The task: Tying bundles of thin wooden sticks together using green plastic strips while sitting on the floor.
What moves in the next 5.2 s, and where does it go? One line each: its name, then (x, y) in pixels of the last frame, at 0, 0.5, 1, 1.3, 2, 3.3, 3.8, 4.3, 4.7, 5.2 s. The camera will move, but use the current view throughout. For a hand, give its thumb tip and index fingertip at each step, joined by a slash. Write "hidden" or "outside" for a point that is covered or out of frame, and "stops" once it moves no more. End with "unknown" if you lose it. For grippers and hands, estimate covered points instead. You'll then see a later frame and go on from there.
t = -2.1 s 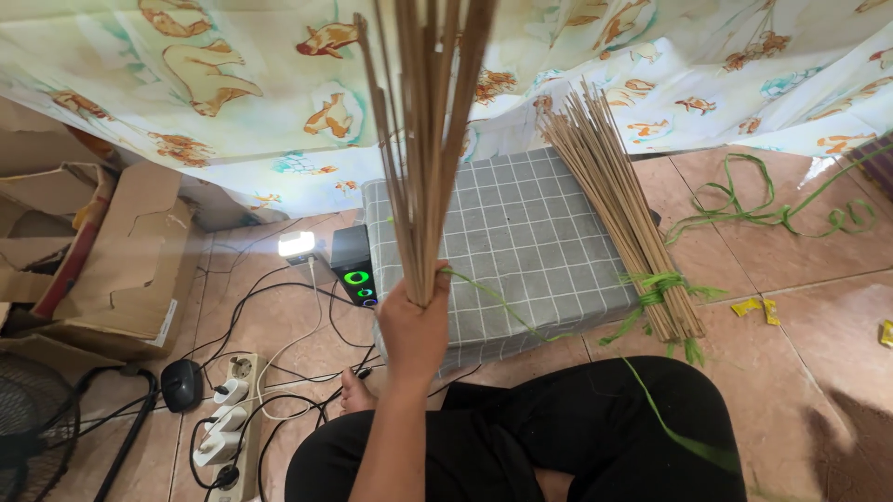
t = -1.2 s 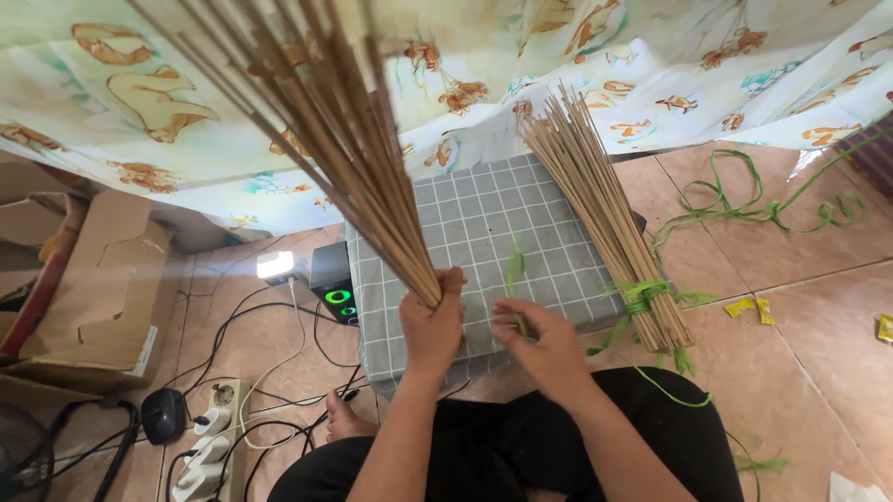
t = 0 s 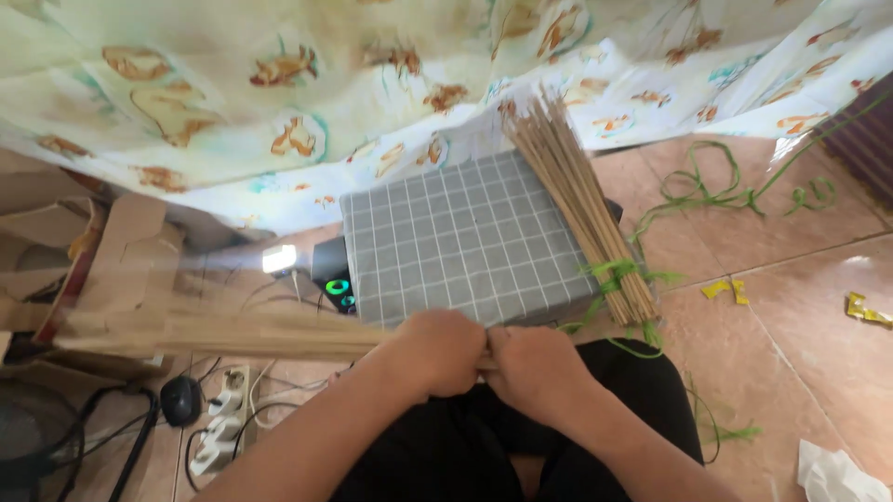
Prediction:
bundle of thin wooden sticks: (279, 336) (471, 377) (487, 389) (495, 371) (483, 341) (240, 436) (238, 453) (222, 476) (297, 493) (304, 492)
green plastic strip: (453, 318) (502, 307) (462, 353) (480, 325) (487, 359) (510, 392) (481, 384) (459, 394) (509, 421) (519, 422)
left hand: (462, 370)/(451, 358) (474, 417)/(492, 389) (481, 426)/(484, 417) (494, 405)/(473, 411) (458, 370)/(447, 371) (461, 385)/(454, 393) (443, 392)/(437, 395) (420, 395)/(409, 404) (477, 445)/(467, 424) (495, 452)/(479, 451)
right hand: (491, 366)/(503, 354) (523, 337)/(522, 298) (497, 388)/(498, 357) (507, 393)/(531, 328) (531, 439)/(534, 403) (545, 469)/(542, 464) outside (509, 501)/(498, 481) (524, 404)/(501, 395) (519, 425)/(502, 407)

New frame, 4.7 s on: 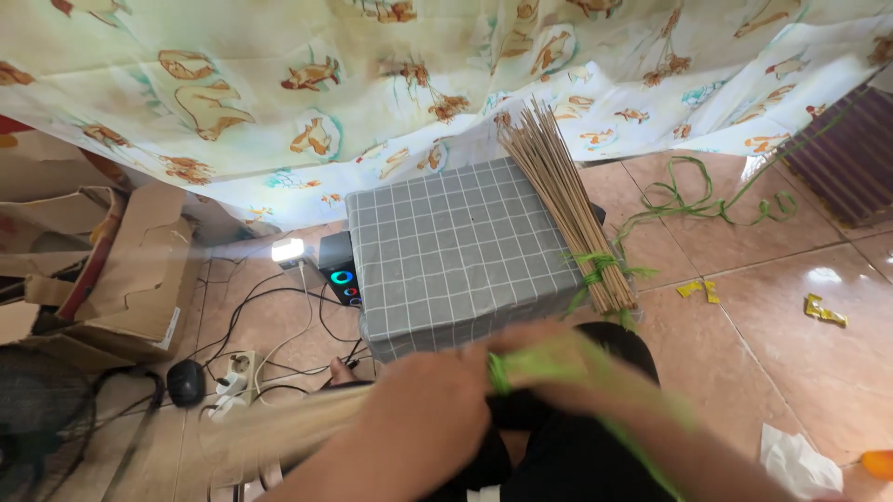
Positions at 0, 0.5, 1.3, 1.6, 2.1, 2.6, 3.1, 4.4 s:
bundle of thin wooden sticks: (314, 418) (320, 418) (281, 407) (346, 428) (469, 406) (450, 368) (456, 348) (447, 348)
green plastic strip: (500, 372) (508, 369) (460, 332) (524, 396) (493, 297) (484, 286) (460, 287) (483, 283)
left hand: (471, 388)/(462, 371) (487, 393)/(473, 395) (434, 340)/(427, 345) (515, 405)/(496, 402) (506, 325)/(503, 324) (461, 252)/(481, 290) (431, 268)/(449, 283) (461, 266)/(456, 278)
right hand: (513, 361)/(493, 354) (508, 372)/(494, 358) (516, 417)/(515, 413) (515, 333)/(508, 336) (515, 329)/(514, 327) (468, 281)/(484, 290) (477, 289)/(476, 296) (462, 294)/(458, 284)

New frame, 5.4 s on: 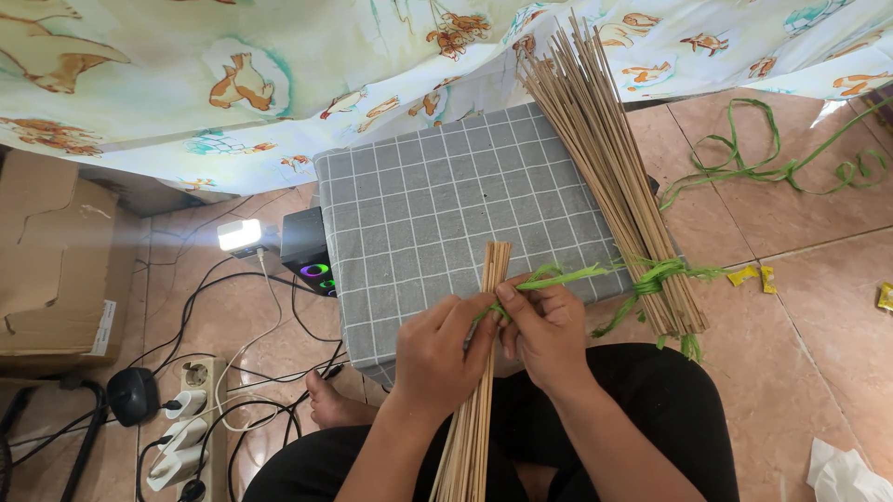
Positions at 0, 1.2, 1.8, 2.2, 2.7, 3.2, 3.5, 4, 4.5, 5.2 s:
bundle of thin wooden sticks: (472, 418) (476, 421) (464, 424) (464, 425) (473, 428) (532, 433) (610, 216) (590, 195) (543, 178) (567, 192)
green plastic strip: (519, 289) (497, 303) (491, 295) (495, 328) (487, 318) (601, 263) (821, 316) (635, 360) (590, 268) (616, 293)
left hand: (490, 311)/(494, 298) (483, 330)/(496, 329) (481, 311)/(485, 310) (478, 311)/(481, 307) (463, 298)/(462, 317) (467, 321)/(458, 277) (401, 286)/(405, 264) (427, 286)/(430, 268) (452, 310)/(446, 294) (500, 422)/(506, 315)
right hand: (506, 290)/(501, 290) (519, 339)/(537, 301) (506, 321)/(508, 310) (517, 327)/(516, 342) (550, 327)/(543, 326) (589, 295)/(583, 279) (755, 319)/(813, 296) (631, 348)/(643, 293) (578, 284)/(564, 256) (509, 349)/(482, 283)

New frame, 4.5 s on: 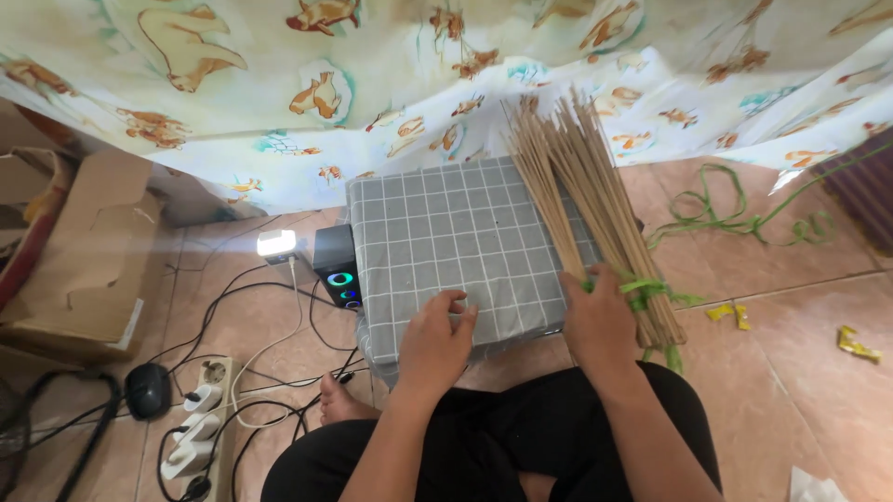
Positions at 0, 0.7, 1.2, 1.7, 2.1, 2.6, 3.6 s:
bundle of thin wooden sticks: (548, 209) (570, 216) stops
green plastic strip: (589, 284) (611, 297) stops
left hand: (471, 312)/(464, 301) (525, 370)/(524, 303) (560, 360)/(539, 305) (468, 355)/(441, 310) (487, 382)/(462, 320) (467, 358)/(473, 337) (520, 409)/(512, 386)
right hand: (577, 301)/(565, 277) (524, 337)/(498, 288) (602, 349)/(527, 300) (567, 341)/(557, 324) (574, 411)/(569, 371) (556, 335)/(536, 321) (530, 374)/(519, 354)

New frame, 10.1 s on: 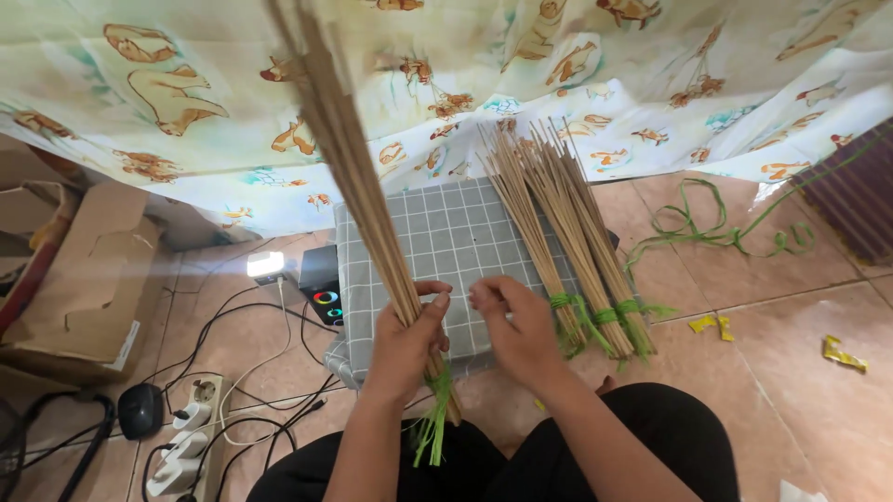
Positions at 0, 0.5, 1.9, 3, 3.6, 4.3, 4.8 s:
bundle of thin wooden sticks: (370, 216) (339, 233) (379, 265) (288, 310) (347, 244) (389, 269) (394, 268)
green plastic strip: (438, 393) (432, 364) (454, 365) (478, 347) (506, 258) stops
left hand: (439, 295)/(445, 287) (418, 299)/(422, 283) (435, 303)/(435, 294) (356, 293)/(377, 302) (440, 316)/(462, 326) (399, 301)/(390, 306) (412, 292)/(370, 275)
right hand: (468, 303)/(463, 300) (441, 388)/(430, 346) (480, 361)/(485, 377) (468, 365)/(468, 341) (450, 382)/(453, 355) (454, 358)/(445, 345) (448, 371)/(444, 335)

